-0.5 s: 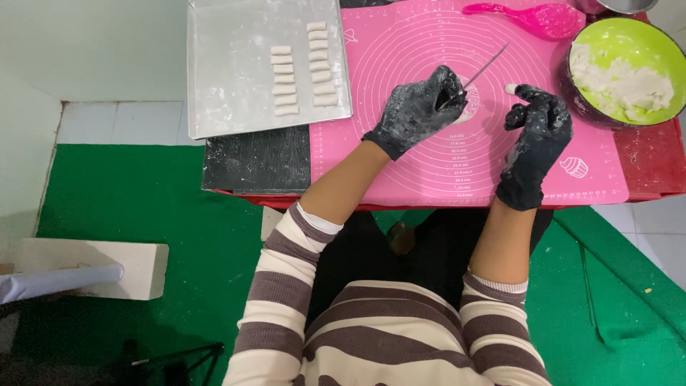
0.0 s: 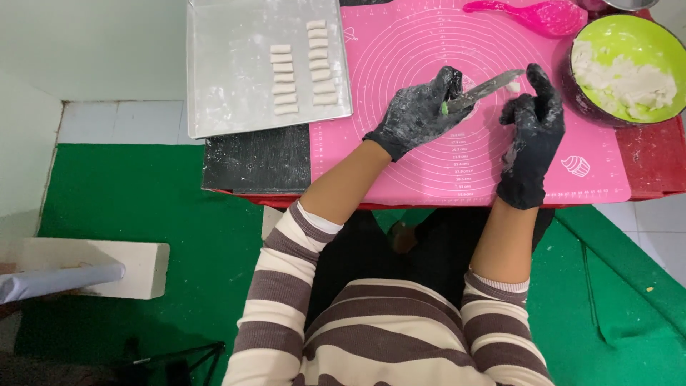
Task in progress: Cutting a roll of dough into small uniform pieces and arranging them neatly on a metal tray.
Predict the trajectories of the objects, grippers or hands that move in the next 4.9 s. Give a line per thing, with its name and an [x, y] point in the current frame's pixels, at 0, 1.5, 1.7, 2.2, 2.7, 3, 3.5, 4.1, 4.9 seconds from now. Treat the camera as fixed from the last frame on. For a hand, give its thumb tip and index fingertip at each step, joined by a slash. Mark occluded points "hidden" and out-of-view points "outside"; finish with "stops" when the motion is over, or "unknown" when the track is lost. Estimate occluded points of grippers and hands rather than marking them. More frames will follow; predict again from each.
knife with green handle: [467, 99] [475, 107] [476, 107] [476, 110] [481, 124] [462, 93] [439, 69] [434, 73] [445, 89]
left hand: [467, 107]/[454, 88] [462, 118]/[467, 91] [463, 121]/[469, 98] [462, 119]/[468, 97] [464, 126]/[469, 111] [450, 101]/[452, 83] [453, 71]/[429, 70] [441, 59]/[433, 67] [461, 81]/[456, 89]
right hand: [525, 103]/[531, 74] [498, 95]/[507, 95] [506, 93]/[513, 93] [523, 98]/[516, 90] [566, 103]/[565, 87] [549, 101]/[541, 81] [532, 106]/[554, 76] [527, 104]/[528, 83] [456, 134]/[469, 107]

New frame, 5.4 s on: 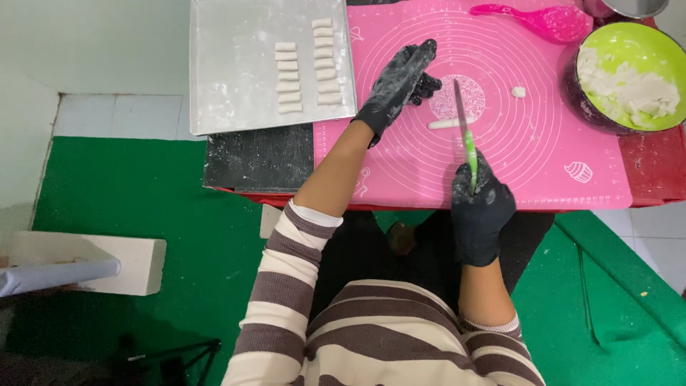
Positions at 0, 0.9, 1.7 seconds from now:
knife with green handle: [466, 132] [460, 147] [458, 147]
left hand: [432, 46]/[436, 59] [455, 66]/[457, 76] [447, 59]/[460, 75]
right hand: [469, 166]/[480, 152] [462, 179]/[472, 164] [462, 179]/[471, 164]

